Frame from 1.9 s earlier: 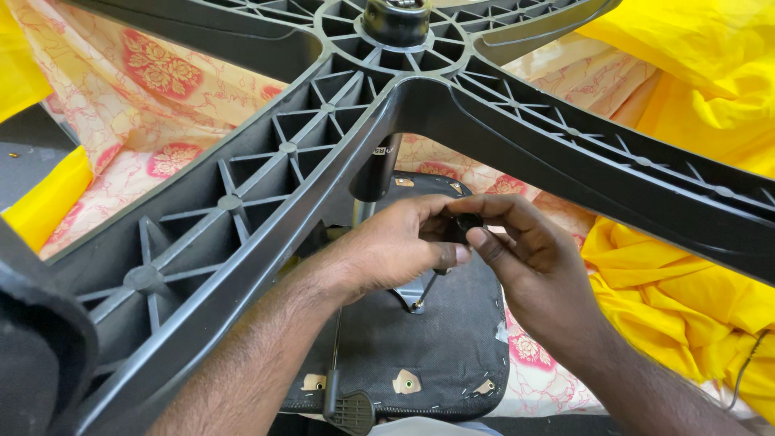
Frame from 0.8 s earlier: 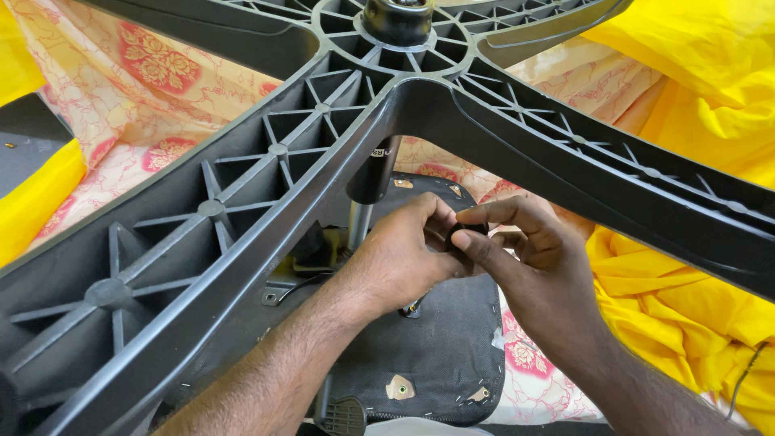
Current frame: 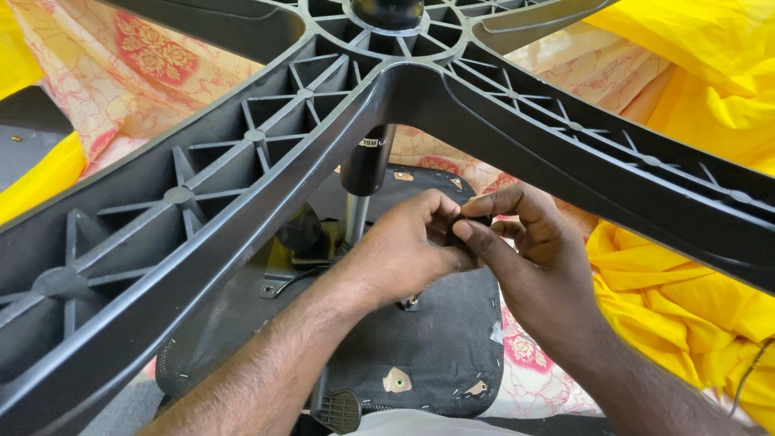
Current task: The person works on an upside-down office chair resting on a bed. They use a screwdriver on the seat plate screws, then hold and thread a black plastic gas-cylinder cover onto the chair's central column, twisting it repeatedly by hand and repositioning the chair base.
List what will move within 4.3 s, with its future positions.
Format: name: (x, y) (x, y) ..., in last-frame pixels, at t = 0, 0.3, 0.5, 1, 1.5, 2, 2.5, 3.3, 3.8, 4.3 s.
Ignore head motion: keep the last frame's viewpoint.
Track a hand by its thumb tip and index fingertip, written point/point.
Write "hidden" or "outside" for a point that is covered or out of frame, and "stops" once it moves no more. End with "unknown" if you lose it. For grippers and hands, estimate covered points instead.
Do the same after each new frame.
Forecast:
left hand: (476, 259)/(465, 229) (468, 247)/(469, 226) (473, 253)/(457, 231) (460, 246)/(466, 222) (473, 253)/(455, 223) (468, 255)/(449, 228) (455, 247)/(458, 225) (462, 261)/(454, 236) (462, 261)/(461, 231) (459, 271)/(457, 239)
right hand: (464, 234)/(470, 216) (474, 233)/(468, 204) (471, 233)/(470, 214) (472, 228)/(468, 199) (465, 225)/(469, 207) (459, 231)/(463, 208) (467, 228)/(459, 200) (466, 242)/(467, 216) (467, 240)/(464, 215) (452, 244)/(455, 216)

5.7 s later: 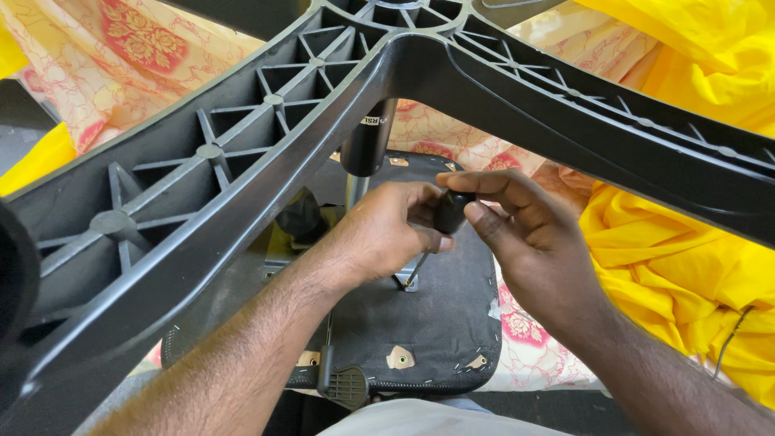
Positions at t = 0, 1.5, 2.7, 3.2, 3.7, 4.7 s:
black-handled screwdriver: (447, 218) (492, 245) (459, 230) (466, 230) (467, 243) (510, 212)
silver seat plate screw: (408, 283) hidden (267, 289) (274, 298) stops
left hand: (450, 246)/(449, 217) (402, 329)/(414, 290) (282, 280)/(267, 287) (270, 294)/(258, 295) (275, 294)/(251, 292) (339, 304)/(311, 297)
right hand: (470, 214)/(457, 191) (486, 250)/(497, 216) (449, 232)/(459, 199) (455, 234)/(466, 198) (455, 251)/(462, 224) (504, 186)/(494, 193)

